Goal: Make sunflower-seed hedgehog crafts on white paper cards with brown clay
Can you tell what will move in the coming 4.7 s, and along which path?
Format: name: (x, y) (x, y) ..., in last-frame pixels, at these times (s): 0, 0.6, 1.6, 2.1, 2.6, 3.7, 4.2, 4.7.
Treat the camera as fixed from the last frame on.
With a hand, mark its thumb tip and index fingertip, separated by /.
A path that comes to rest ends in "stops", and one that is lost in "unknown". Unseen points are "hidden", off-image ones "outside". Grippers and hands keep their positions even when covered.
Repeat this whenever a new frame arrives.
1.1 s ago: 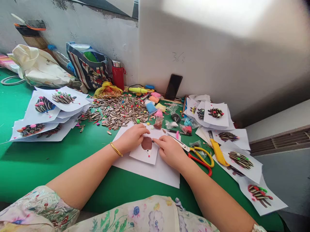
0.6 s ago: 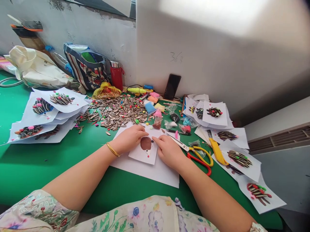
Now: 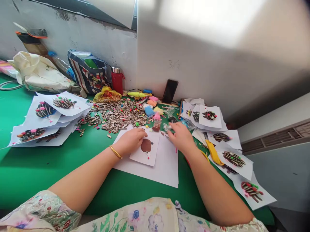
small plastic bag of black clay: (172, 121) (162, 125) (155, 141) (155, 142) (154, 142) (170, 117) (169, 120) (169, 120)
left hand: (141, 137)/(147, 138) (147, 134)/(149, 131) (150, 141)/(154, 139) (152, 142)/(154, 142) (151, 139)/(150, 141) (148, 130)/(151, 128) (153, 136)/(150, 144) (147, 135)/(150, 136)
right hand: (169, 130)/(168, 124) (164, 127)/(162, 122) (159, 140)/(155, 140) (158, 142)/(155, 143) (158, 141)/(155, 143) (172, 122)/(170, 117) (152, 139)/(149, 133) (157, 136)/(155, 136)

